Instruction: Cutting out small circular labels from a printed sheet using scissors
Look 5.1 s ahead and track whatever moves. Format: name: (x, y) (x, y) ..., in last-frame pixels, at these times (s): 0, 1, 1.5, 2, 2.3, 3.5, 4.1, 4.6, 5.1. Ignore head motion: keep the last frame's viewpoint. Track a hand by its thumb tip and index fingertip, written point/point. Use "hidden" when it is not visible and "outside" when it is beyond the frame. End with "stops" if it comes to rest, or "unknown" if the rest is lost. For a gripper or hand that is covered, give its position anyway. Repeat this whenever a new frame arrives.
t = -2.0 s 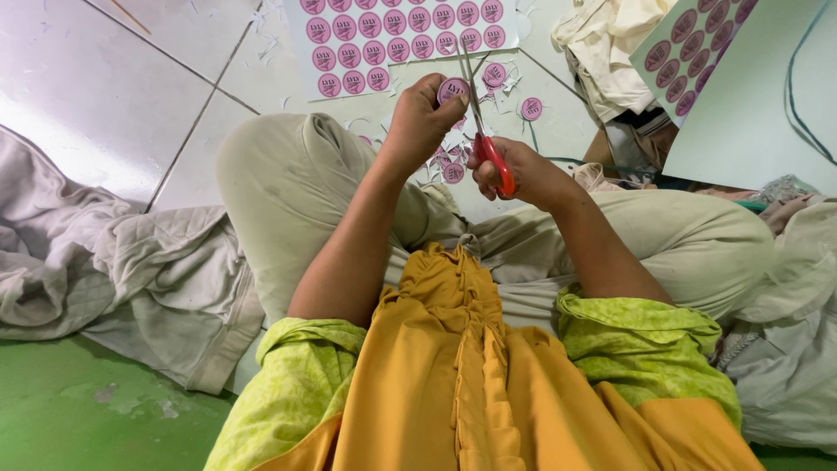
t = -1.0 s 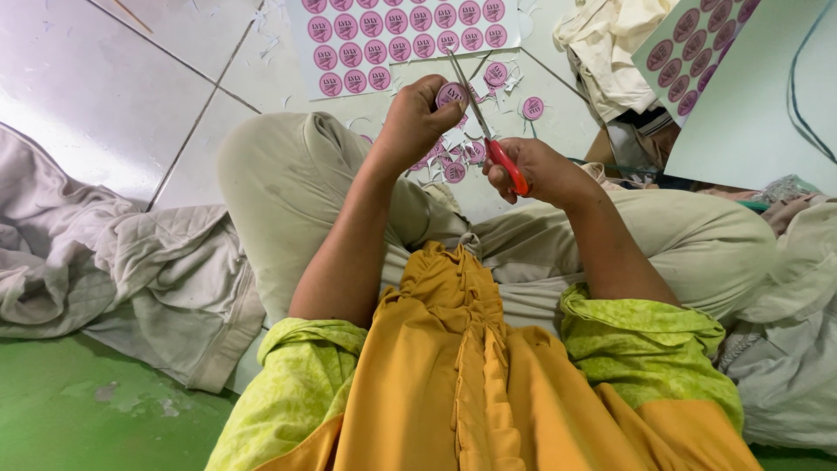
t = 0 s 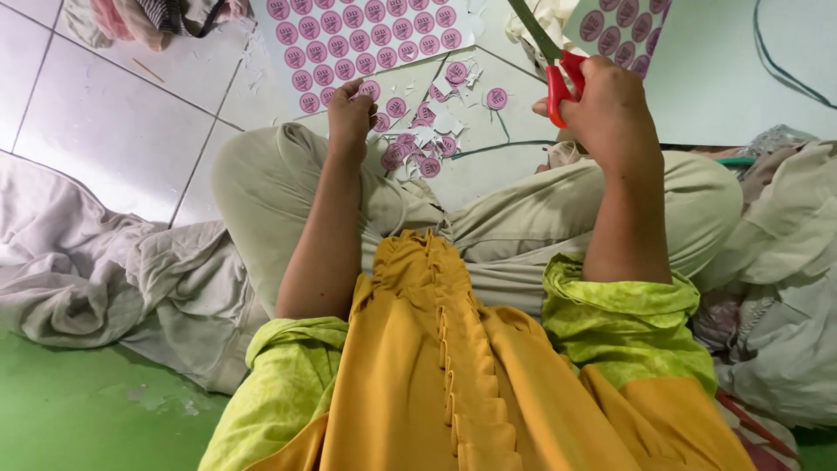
red-handled scissors: (555, 58) (547, 81) (549, 80) (537, 106) (534, 97) (518, 89) (517, 90) (517, 98) (501, 91)
pink label piece with white backing: (387, 116) (384, 117) (365, 87) (415, 115) (387, 110) (428, 105) (408, 119) (355, 114) (352, 72)
round pink label: (396, 107) (396, 105) (354, 69) (415, 98) (384, 94) (428, 85) (411, 103) (350, 101) (340, 54)
left hand: (367, 97)/(364, 82) (382, 130)/(349, 105) (369, 103)/(364, 110) (412, 132)/(407, 133) (375, 130)/(356, 132) (440, 133)/(416, 120) (397, 134)/(391, 135) (335, 133)/(331, 127) (352, 92)/(360, 91)
right hand: (534, 107)/(577, 66) (538, 127)/(578, 98) (539, 123)/(578, 92) (548, 143)/(562, 119) (547, 136)/(564, 113) (514, 130)/(547, 97) (514, 133)/(548, 100) (518, 142)/(547, 109) (491, 132)/(524, 104)

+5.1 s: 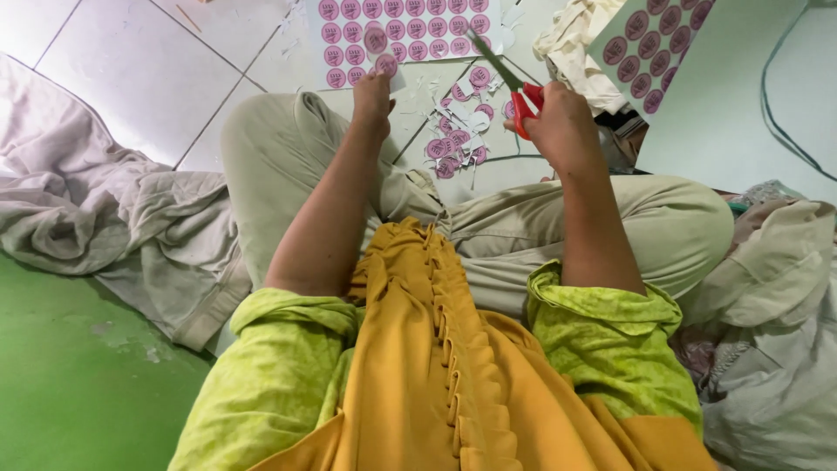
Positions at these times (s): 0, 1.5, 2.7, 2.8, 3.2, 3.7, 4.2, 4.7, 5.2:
red-handled scissors: (515, 85) (281, 36) (293, 37) (292, 38) (308, 50) (330, 62) (386, 83) (415, 85) (442, 85)
pink label piece with white backing: (383, 59) (306, 23) (320, 26) (322, 30) (333, 33) (352, 42) (410, 70) (441, 79) (417, 71)
round pink label: (375, 41) outside (320, 1) (322, 4) (333, 8) (354, 22) (415, 47) (451, 53) (425, 46)
left hand: (380, 78)/(387, 79) (294, 30)/(307, 39) (306, 32)/(316, 47) (309, 33)/(319, 49) (320, 38)/(331, 53) (340, 50)/(349, 68) (395, 76)/(409, 91) (424, 82)/(435, 101) (403, 72)/(409, 92)
right hand: (501, 121)/(535, 101) (336, 129)/(340, 136) (334, 130)/(330, 130) (335, 129)/(333, 132) (395, 109)/(399, 108) (431, 84)/(434, 72) (425, 99)/(441, 89) (434, 137)/(446, 133) (429, 126)/(436, 127)

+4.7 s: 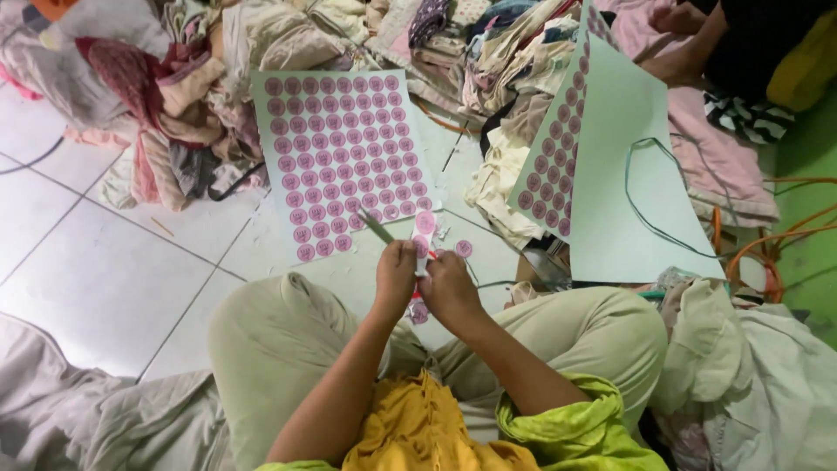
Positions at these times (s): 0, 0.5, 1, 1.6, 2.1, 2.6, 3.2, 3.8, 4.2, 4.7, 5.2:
red-handled scissors: (400, 247) (418, 241) (470, 205) (462, 216) (396, 262) (398, 251) (403, 250) (404, 248) (403, 247) (400, 262) (397, 255)
pink label piece with white backing: (421, 241) (402, 238) (422, 238) (385, 215) (368, 215) (382, 221) (382, 219) (380, 219) (380, 218) (376, 206) (397, 217)
round pink label: (425, 222) (424, 214) (442, 223) (400, 200) (355, 206) (364, 212) (360, 211) (363, 211) (365, 208) (363, 241) (363, 241)
left hand: (409, 246)/(419, 257) (392, 242)/(397, 254) (414, 247)/(404, 223) (369, 218)/(369, 222) (350, 214)/(353, 219) (360, 220)/(364, 224) (360, 220)/(365, 222) (358, 220)/(364, 222) (360, 221)/(364, 223) (359, 221)/(366, 220) (374, 226)/(374, 223)
right hand: (422, 282)/(430, 277) (415, 273)/(420, 273) (445, 234)/(459, 223) (433, 250)/(448, 238) (398, 300)/(395, 292) (398, 285)/(394, 277) (399, 285)/(402, 275) (399, 282)/(405, 275) (393, 281)/(405, 280) (384, 294)/(402, 289) (387, 284)/(396, 280)

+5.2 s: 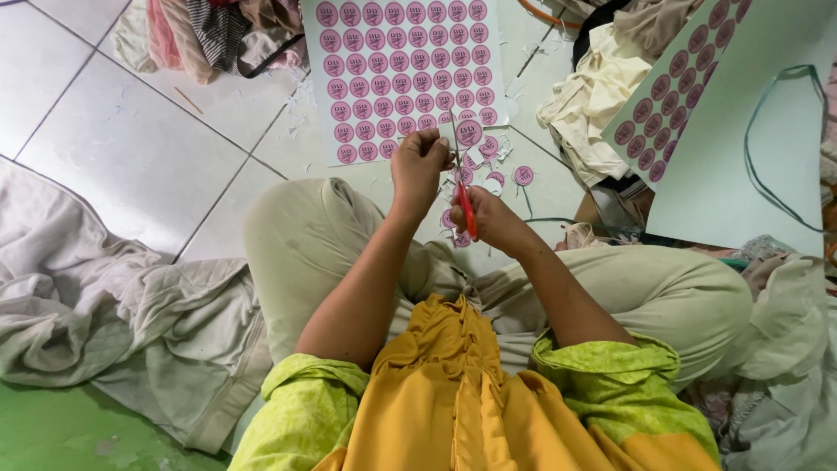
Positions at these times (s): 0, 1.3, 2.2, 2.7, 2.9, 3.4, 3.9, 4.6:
red-handled scissors: (460, 178) (508, 151) (502, 146) (484, 164) (493, 157) (463, 182) (466, 179) (468, 175)
pink label piece with white backing: (467, 132) (455, 134) (449, 138) (453, 115) (456, 139) (445, 143) (451, 148) (451, 148)
left hand: (439, 140)/(438, 135) (420, 139)/(414, 133) (442, 140)/(434, 131) (455, 121)/(449, 119) (454, 143)/(447, 141) (443, 149)/(440, 153) (449, 153)/(445, 154) (450, 154)/(448, 156)
right hand: (445, 211)/(452, 207) (483, 174)/(493, 185) (483, 176)/(506, 172) (465, 183)/(470, 188) (471, 183)/(471, 189) (453, 215)/(450, 210) (471, 210)/(449, 208) (470, 209)/(450, 207)

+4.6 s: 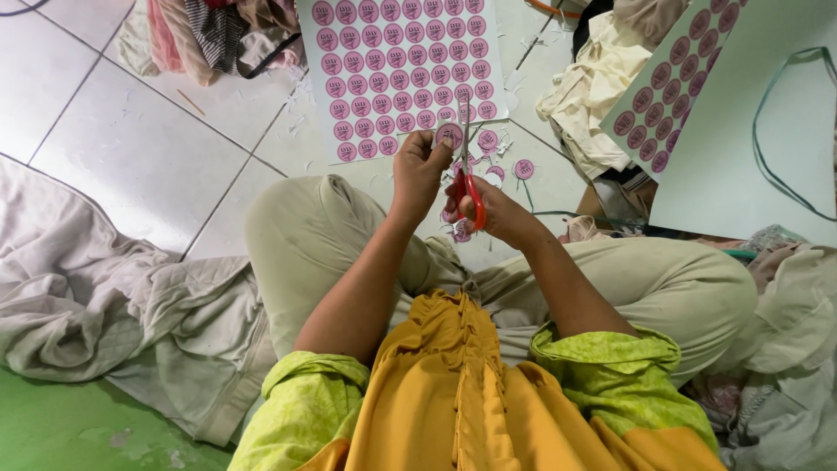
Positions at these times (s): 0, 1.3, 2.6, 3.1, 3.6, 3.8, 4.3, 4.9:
right hand: (467, 196)/(449, 196) (457, 199)/(454, 192) (465, 210)/(464, 202) (466, 213)/(467, 205) (466, 211)/(469, 206) (465, 211)/(469, 206) (461, 204)/(468, 203) (459, 205)/(447, 204)

